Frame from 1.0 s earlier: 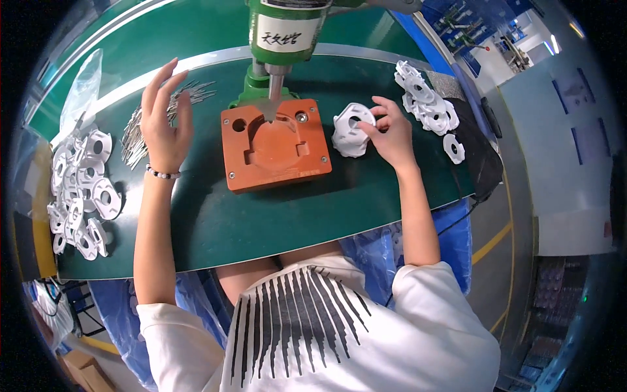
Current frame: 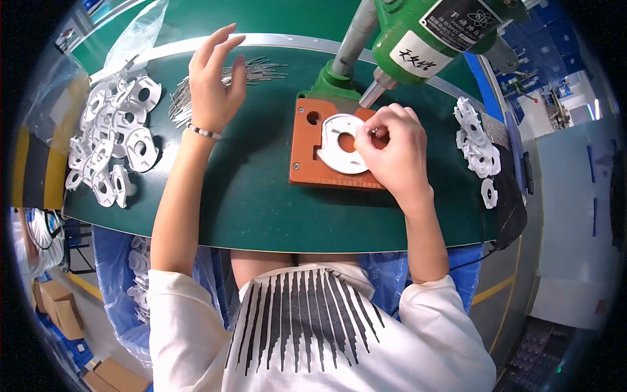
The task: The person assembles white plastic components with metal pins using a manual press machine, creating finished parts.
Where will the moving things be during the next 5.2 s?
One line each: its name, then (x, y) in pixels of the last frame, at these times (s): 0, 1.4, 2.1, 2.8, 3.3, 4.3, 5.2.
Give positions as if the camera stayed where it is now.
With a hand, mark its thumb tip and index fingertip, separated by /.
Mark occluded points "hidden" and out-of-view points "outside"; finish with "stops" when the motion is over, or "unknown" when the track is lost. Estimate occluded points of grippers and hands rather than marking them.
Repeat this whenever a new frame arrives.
thin metal pin: hidden (299, 94) (315, 89) (345, 113) (345, 114) (348, 113) (351, 117)
left hand: (238, 57)/(244, 39) (287, 95)/(300, 83) (315, 99)/(322, 94) (338, 116)/(344, 110) (337, 120)/(345, 114) (343, 118)/(346, 112) (345, 126)/(358, 94)
right hand: (363, 128)/(372, 129) (360, 131)/(366, 130) (349, 137)/(358, 127) (348, 136)/(356, 120) (348, 138)/(356, 120) (351, 132)/(367, 98) (406, 96)/(397, 76)

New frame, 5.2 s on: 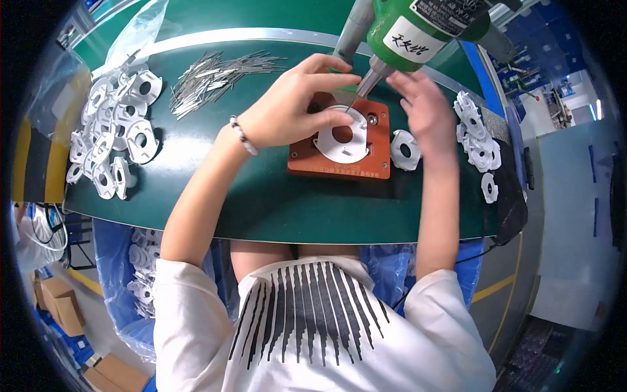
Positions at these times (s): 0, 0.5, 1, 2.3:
white plastic disc with center hole: (342, 134) (297, 99) (346, 135) (158, 30)
press lever with red ball knob: hidden hidden (472, 150) (398, 31)
left hand: (344, 115)/(357, 84) (280, 91)/(289, 75) (332, 121)/(352, 84) (147, 41)/(134, 40)

